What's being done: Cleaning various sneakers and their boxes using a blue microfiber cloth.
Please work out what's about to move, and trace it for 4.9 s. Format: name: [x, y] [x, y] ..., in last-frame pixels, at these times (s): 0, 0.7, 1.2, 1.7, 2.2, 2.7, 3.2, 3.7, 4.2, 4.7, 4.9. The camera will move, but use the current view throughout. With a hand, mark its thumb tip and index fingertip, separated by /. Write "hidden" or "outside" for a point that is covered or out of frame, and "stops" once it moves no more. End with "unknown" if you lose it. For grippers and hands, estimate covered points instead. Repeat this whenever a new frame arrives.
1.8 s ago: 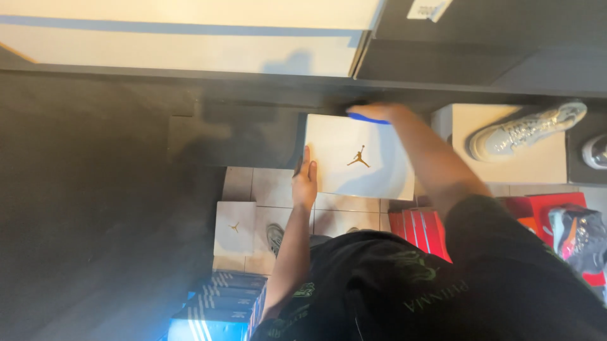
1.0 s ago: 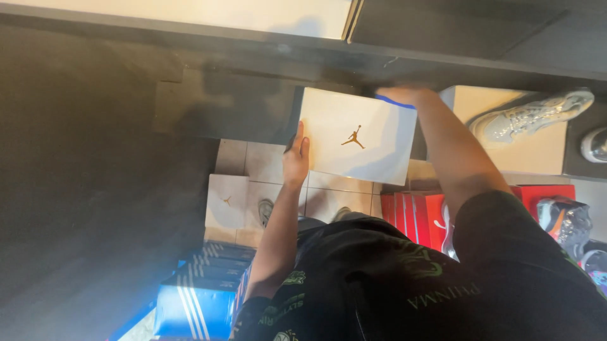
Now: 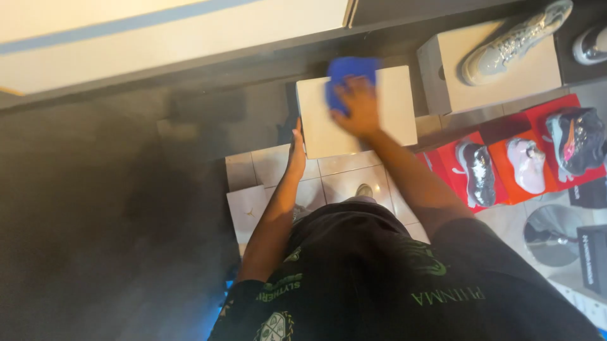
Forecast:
blue microfiber cloth: [349, 80] [395, 91] [405, 107] [375, 116] [386, 143] [389, 160] [387, 145] [386, 107] [346, 121] [309, 119] [298, 97]
left hand: [296, 127]/[301, 117] [285, 125]/[297, 116] [282, 121]/[296, 116] [297, 143]/[276, 138] [295, 139]/[272, 139] [292, 144]/[269, 144] [290, 142]/[268, 141] [291, 140]/[271, 141] [289, 136]/[277, 130] [331, 142]/[320, 120] [304, 108]/[284, 100]
right hand: [332, 111]/[333, 85] [378, 108]/[394, 80] [383, 126]/[397, 98] [366, 121]/[383, 105] [389, 122]/[381, 130] [389, 139]/[379, 145] [392, 123]/[384, 130] [392, 86]/[384, 97] [326, 141]/[331, 117] [348, 132]/[362, 105] [346, 130]/[363, 101]

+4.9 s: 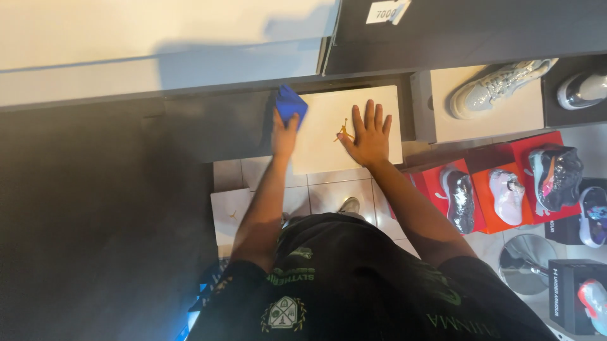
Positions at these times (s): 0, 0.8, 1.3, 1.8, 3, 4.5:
blue microfiber cloth: [290, 104] [288, 125] [297, 111] [287, 161] [390, 84] [329, 120]
left hand: [295, 114]/[276, 107] [293, 120]/[284, 118] [297, 101]/[287, 106] [286, 153]/[277, 156] [296, 127]/[286, 116] [292, 120]/[287, 112]
right hand: [338, 136]/[354, 107] [340, 139]/[359, 110] [346, 139]/[364, 112] [347, 137]/[365, 110] [373, 97]/[381, 74] [305, 156]/[313, 119]

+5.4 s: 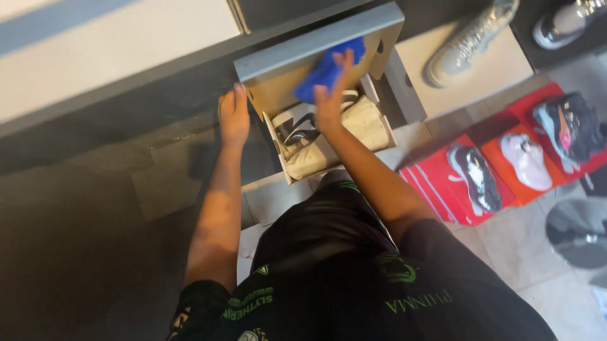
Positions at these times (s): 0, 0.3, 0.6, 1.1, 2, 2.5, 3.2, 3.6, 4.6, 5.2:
blue microfiber cloth: [327, 72] [287, 68] [336, 67] [348, 60] [271, 90] [322, 73] [313, 86] [313, 84] [350, 107] [388, 123]
white Jordan shoe box: [327, 118] [343, 145] [342, 154] [333, 165] [317, 174] [308, 161] [304, 158] [292, 159] [308, 146] [334, 146]
black and white Jordan sneaker: [303, 125] [303, 125] [303, 125] [303, 125] [303, 125] [303, 125] [303, 125] [303, 125] [303, 125] [335, 122]
left hand: [236, 87]/[238, 110] [241, 85]/[232, 80] [248, 93]/[238, 92] [238, 106]/[231, 103] [231, 103]/[232, 95] [220, 104]/[221, 95] [216, 114]/[217, 106] [205, 124]/[213, 117] [249, 128]/[233, 120] [335, 132]/[320, 106]
right hand: [323, 86]/[349, 51] [276, 105]/[263, 77] [299, 86]/[307, 61] [319, 78]/[330, 51] [255, 118]/[248, 98] [284, 99]/[298, 67] [283, 110]/[291, 83] [288, 96]/[292, 69] [348, 103]/[357, 91] [391, 105]/[406, 75]

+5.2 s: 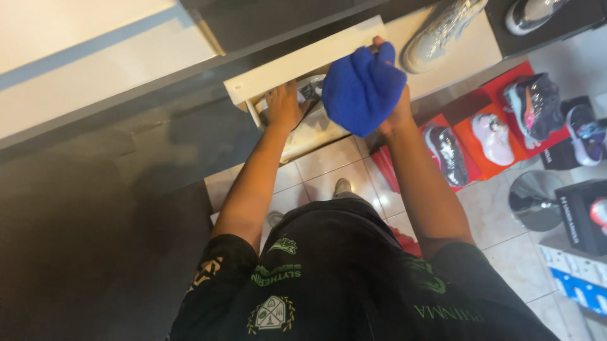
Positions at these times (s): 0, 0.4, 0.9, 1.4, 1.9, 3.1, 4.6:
blue microfiber cloth: [363, 90] [355, 85] [336, 93] [332, 97] [338, 106] [352, 136] outside
white Jordan shoe box: [308, 106] [301, 114] [294, 122] [301, 122] [293, 116] [301, 99] [301, 99]
black and white Jordan sneaker: [308, 95] [312, 100] [294, 109] [268, 118] [268, 205] [294, 119] outside
left hand: [308, 104]/[293, 76] [305, 115]/[293, 95] [296, 116]/[281, 102] [291, 136]/[264, 125] [259, 203]/[256, 188] [282, 129]/[300, 119] [597, 134]/[599, 133]
right hand: [367, 69]/[383, 41] [360, 60]/[358, 28] [345, 72]/[344, 38] [346, 75]/[341, 41] [348, 89]/[344, 59] [347, 124]/[334, 117] outside

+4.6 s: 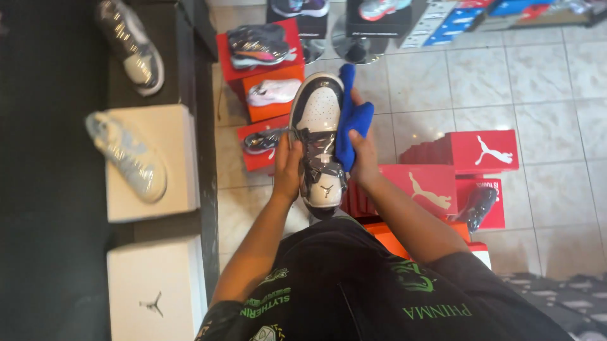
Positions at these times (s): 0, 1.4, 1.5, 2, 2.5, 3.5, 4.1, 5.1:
blue microfiber cloth: [352, 118] [337, 46] [321, 49] [327, 53] [334, 33] [314, 35] [347, 43] [357, 86]
black and white Jordan sneaker: [319, 142] [309, 84] [306, 68] [309, 67] [303, 73] [293, 112] [311, 93] [306, 78]
left hand: [298, 143]/[295, 126] [280, 86]/[298, 61] [277, 81]/[290, 53] [273, 93]/[290, 56] [271, 92]/[293, 61] [276, 94]/[300, 79] [277, 91]/[302, 76] [264, 96]/[265, 51]
right hand: [351, 116]/[351, 98] [313, 56]/[361, 26] [270, 75]/[316, 30] [295, 74]/[342, 38] [288, 66]/[342, 20] [280, 111]/[270, 71] [322, 66]/[363, 14] [363, 94]/[348, 75]

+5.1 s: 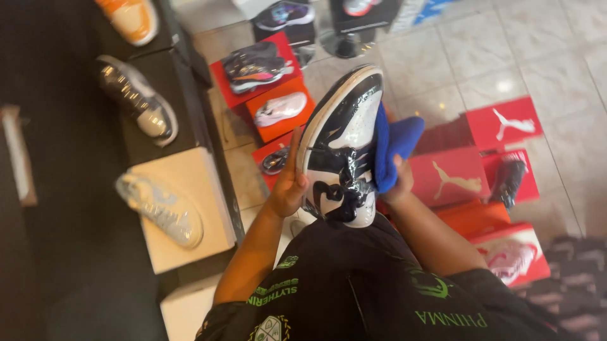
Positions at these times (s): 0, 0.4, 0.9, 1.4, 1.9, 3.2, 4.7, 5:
blue microfiber cloth: [393, 145] [329, 123] [160, 338] outside outside outside outside outside
black and white Jordan sneaker: [341, 150] [295, 164] outside outside outside outside outside outside
left hand: [303, 175]/[297, 128] [270, 206]/[239, 172] outside unknown
right hand: [400, 154]/[381, 134] [336, 114]/[330, 131] [109, 312]/[38, 339] outside outside unknown

